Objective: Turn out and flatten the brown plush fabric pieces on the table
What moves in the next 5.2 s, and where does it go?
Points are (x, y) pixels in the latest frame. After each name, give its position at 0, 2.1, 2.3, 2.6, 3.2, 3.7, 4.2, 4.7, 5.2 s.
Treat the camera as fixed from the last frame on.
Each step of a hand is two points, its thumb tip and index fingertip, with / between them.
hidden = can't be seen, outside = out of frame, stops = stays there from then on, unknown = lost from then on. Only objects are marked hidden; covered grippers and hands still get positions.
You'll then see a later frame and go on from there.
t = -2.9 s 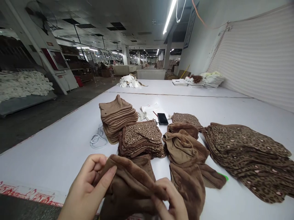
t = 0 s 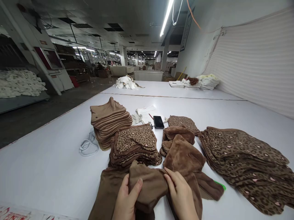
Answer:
brown plush fabric piece: (148, 185) hidden (144, 184) (143, 190) (133, 182) (114, 191) (113, 205) (114, 198) (117, 197)

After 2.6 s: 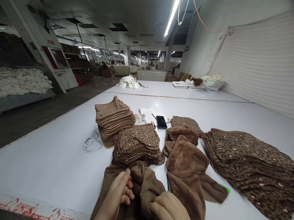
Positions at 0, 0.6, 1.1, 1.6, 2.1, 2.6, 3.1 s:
brown plush fabric piece: (146, 188) (137, 180) (117, 188) (115, 202) (115, 194) (118, 193) (119, 193)
left hand: (132, 170)/(133, 181) (111, 165)/(107, 158) (87, 197)/(87, 187) (90, 190)/(96, 192) (103, 185)/(110, 181) (111, 183)/(116, 185) (107, 191)/(117, 180)

